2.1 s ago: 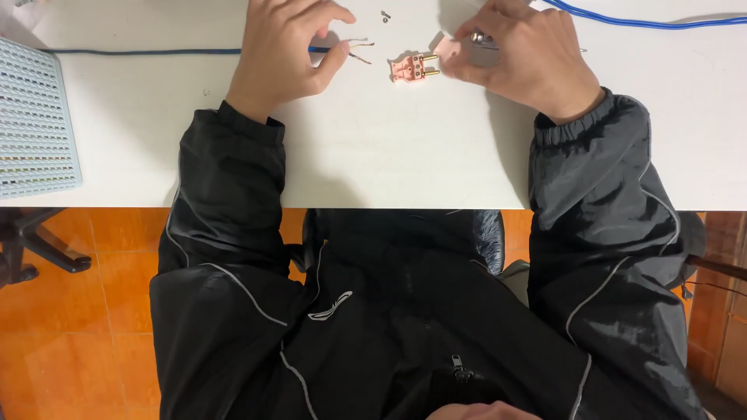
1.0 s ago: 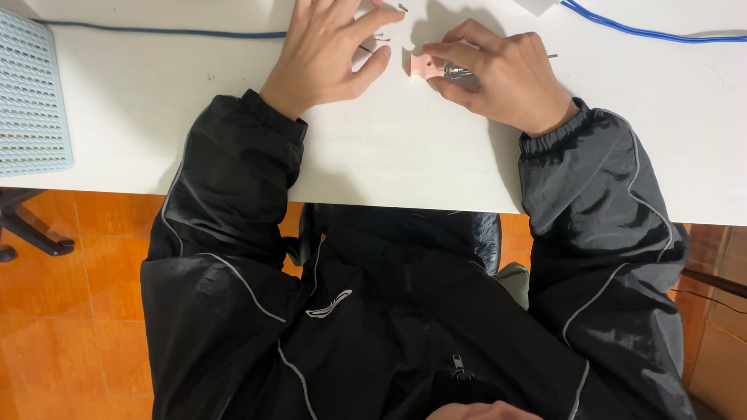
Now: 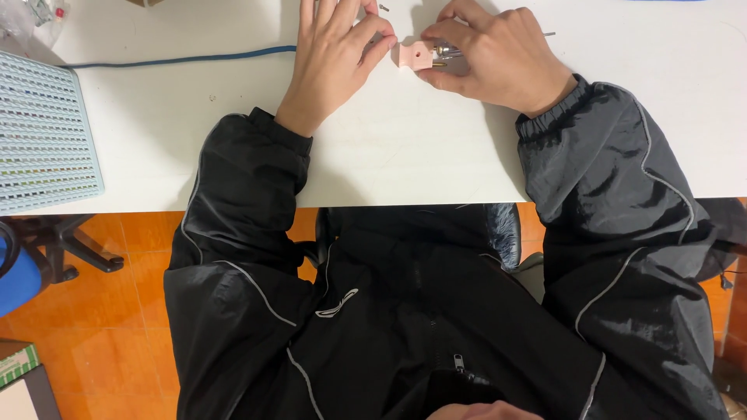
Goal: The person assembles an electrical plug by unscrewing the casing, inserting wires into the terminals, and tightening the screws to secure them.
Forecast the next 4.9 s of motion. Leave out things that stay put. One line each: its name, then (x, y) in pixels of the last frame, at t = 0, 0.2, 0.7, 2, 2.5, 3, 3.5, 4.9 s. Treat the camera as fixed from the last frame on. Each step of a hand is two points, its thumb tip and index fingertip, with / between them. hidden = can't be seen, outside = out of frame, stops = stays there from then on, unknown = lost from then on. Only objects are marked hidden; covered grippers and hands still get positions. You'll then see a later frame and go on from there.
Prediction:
pink plug body with brass pins: (418, 60) (418, 59) (420, 65) outside outside outside outside outside
pink plug cover: (414, 55) (415, 55) (417, 62) outside outside outside outside outside
clear-handled screwdriver: (449, 52) (447, 52) (444, 59) (403, 4) (417, 15) (417, 19) (421, 14) (437, 22)
small metal screw: (384, 8) (384, 8) hidden hidden hidden hidden hidden outside
left hand: (393, 28)/(379, 36) (393, 29)/(381, 36) (414, 43)/(403, 51) outside (367, 13)/outside (362, 9)/outside (360, 12)/(368, 1) outside
right hand: (423, 70)/(430, 33) (424, 69)/(434, 37) (414, 74)/(427, 43) outside (390, 5)/(378, 2) (407, 12)/(381, 1) (381, 1)/outside (425, 23)/(426, 6)

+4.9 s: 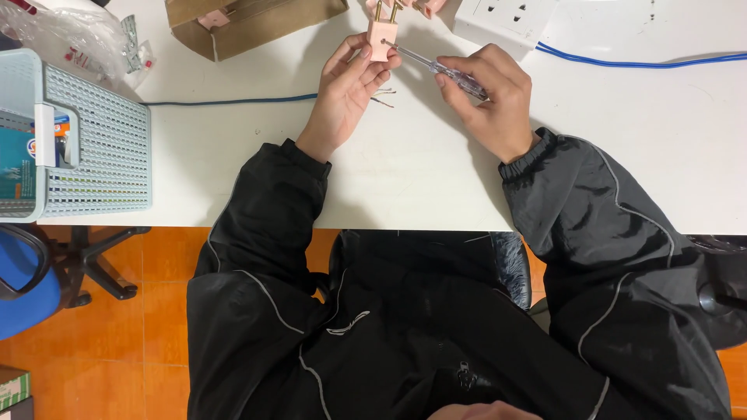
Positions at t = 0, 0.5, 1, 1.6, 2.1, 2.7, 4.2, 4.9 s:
pink plug body with brass pins: (383, 36) (384, 37) (390, 38) (398, 45) (393, 42) (393, 43) (391, 41) (387, 37)
pink plug cover: (383, 41) (384, 42) (387, 42) (397, 49) (392, 46) (392, 47) (390, 44) (386, 41)
clear-handled screwdriver: (449, 73) (449, 71) (436, 59) (430, 70) (427, 64) (433, 68) (433, 66) (425, 62)
left hand: (367, 52)/(376, 45) (373, 56)/(377, 46) (379, 60)/(379, 48) (384, 67)/(385, 55) (380, 65)/(381, 55) stops
right hand: (440, 74)/(441, 62) (445, 69)/(443, 59) (450, 63)/(438, 52) (443, 65)/(434, 79) (436, 69)/(424, 61) (427, 77)/(439, 69) (429, 75)/(442, 71) (438, 65)/(427, 69)

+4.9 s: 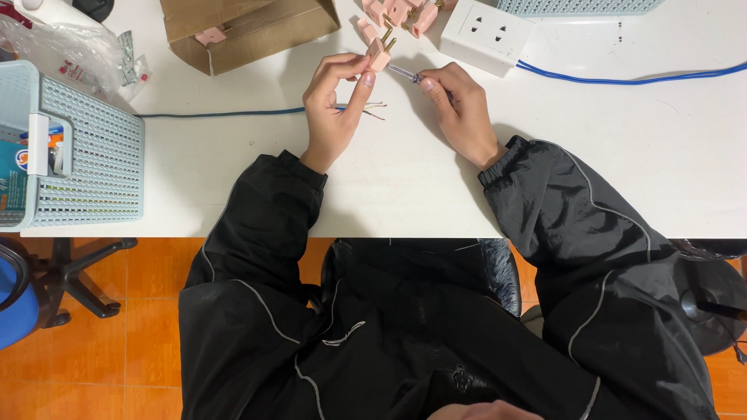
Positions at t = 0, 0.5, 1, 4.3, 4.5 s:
clear-handled screwdriver: (414, 77) (419, 79) (420, 78) (440, 92) (437, 92)
right hand: (426, 80)/(416, 84) (418, 86)/(418, 80) (421, 87)/(428, 80) (228, 66)/(231, 46) (261, 48)/(266, 28)

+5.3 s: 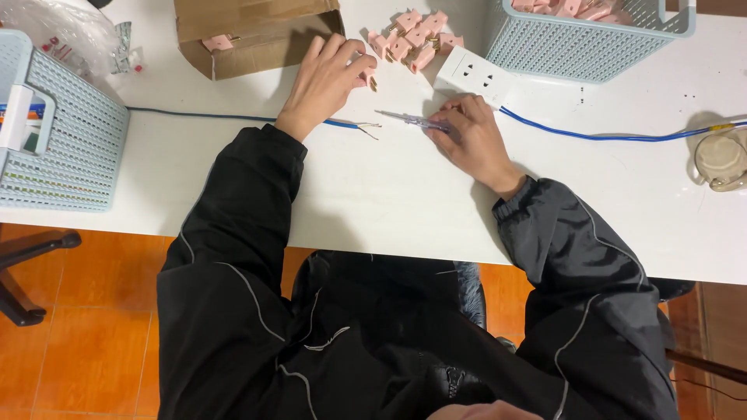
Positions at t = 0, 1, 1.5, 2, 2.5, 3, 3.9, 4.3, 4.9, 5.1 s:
clear-handled screwdriver: (420, 121) hidden hidden (452, 123) (434, 120) (428, 116) (436, 118) stops
pink plug body with brass pins: (366, 77) (425, 129) (423, 139) (423, 145) stops
pink plug cover: (364, 75) (423, 129) (421, 137) (420, 144) stops
left hand: (363, 76)/(368, 67) (417, 140)/(422, 116) (416, 157)/(416, 142) (418, 154)/(419, 135) (421, 155)/(419, 118) (423, 156)/(407, 140) (421, 155)/(410, 140) (420, 153)/(413, 139) (418, 152)/(417, 140) (419, 152)/(411, 141)

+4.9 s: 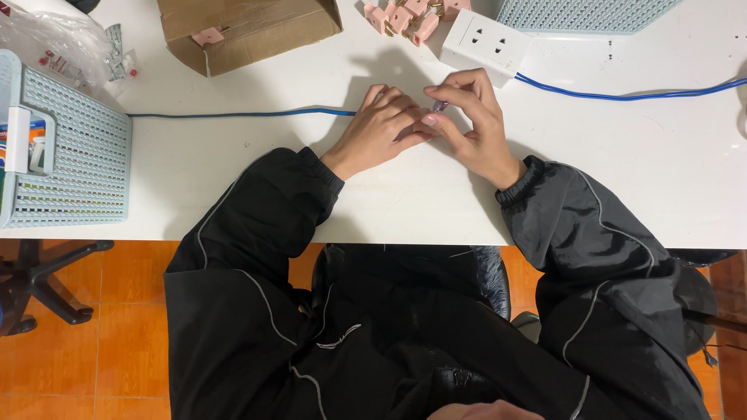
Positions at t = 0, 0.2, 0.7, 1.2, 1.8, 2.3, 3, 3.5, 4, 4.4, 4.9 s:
clear-handled screwdriver: (440, 105) (443, 102) (442, 100) (443, 98) (442, 104) (441, 99) (441, 100) (465, 90) (493, 99) (453, 143) (426, 134)
pink plug body with brass pins: (427, 128) (431, 128) (430, 127) (430, 125) (426, 126) (430, 125) (430, 126) (426, 120) (423, 121) (402, 94) (394, 85)
pink plug cover: (425, 127) (429, 127) (429, 126) (429, 124) (425, 125) (428, 123) (427, 125) (424, 119) (421, 120) (399, 94) (392, 85)
left hand: (428, 135)/(426, 121) (429, 134)/(420, 124) (428, 136)/(426, 120) (429, 136)/(421, 124) (427, 137)/(428, 121) (428, 136)/(416, 120) (426, 136)/(416, 120) (429, 127)/(420, 113) (421, 105)/(397, 128) (381, 80)/(379, 116) (373, 70)/(373, 105)
right hand: (428, 115)/(428, 89) (449, 105)/(438, 84) (439, 104)/(434, 86) (443, 101)/(439, 84) (426, 113)/(430, 86) (438, 103)/(437, 85) (433, 106)/(435, 85) (475, 84)/(480, 65) (472, 91)/(474, 96) (449, 131)/(427, 129) (431, 125)/(397, 115)

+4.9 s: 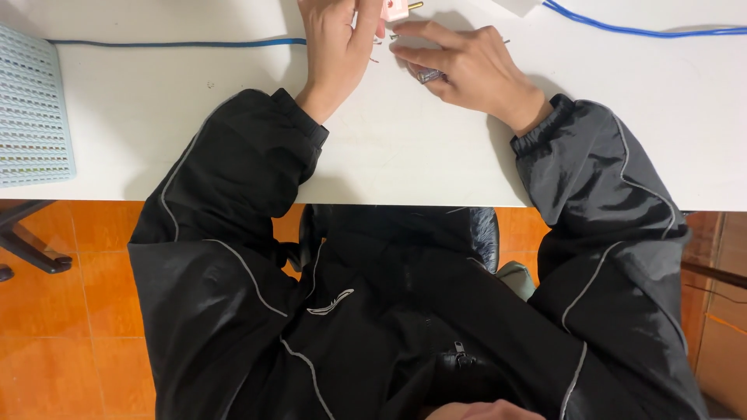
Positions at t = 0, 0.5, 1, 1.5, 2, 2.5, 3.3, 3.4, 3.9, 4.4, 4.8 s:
clear-handled screwdriver: (431, 75) (463, 42) (457, 82) (454, 80) (462, 74) (485, 34) (491, 17) (480, 23) (469, 24) (453, 38) (454, 36)
pink plug body with brass pins: (397, 8) (399, 12) (424, 56) (420, 70) (420, 68) stops
pink plug cover: (394, 8) (397, 11) (422, 55) (420, 67) (422, 64) (462, 30) (461, 31) (461, 31) hidden hidden hidden
left hand: outside/(369, 36) outside/(373, 46) (418, 32)/(395, 79) (423, 90)/(431, 30) (423, 85)/(430, 21) (426, 83)/(427, 22) (434, 69)/(425, 57) (435, 71)/(427, 56) (435, 71)/(421, 59) (435, 72)/(418, 62) (434, 72)/(414, 61)
right hand: (438, 63)/(397, 49) (451, 26)/(435, 9) (422, 65)/(430, 38) (427, 82)/(427, 60) (427, 80)/(423, 54) (474, 24)/(458, 18) outside (497, 6)/outside (483, 29)/(464, 11) (446, 44)/(450, 18) (450, 39)/(450, 11)

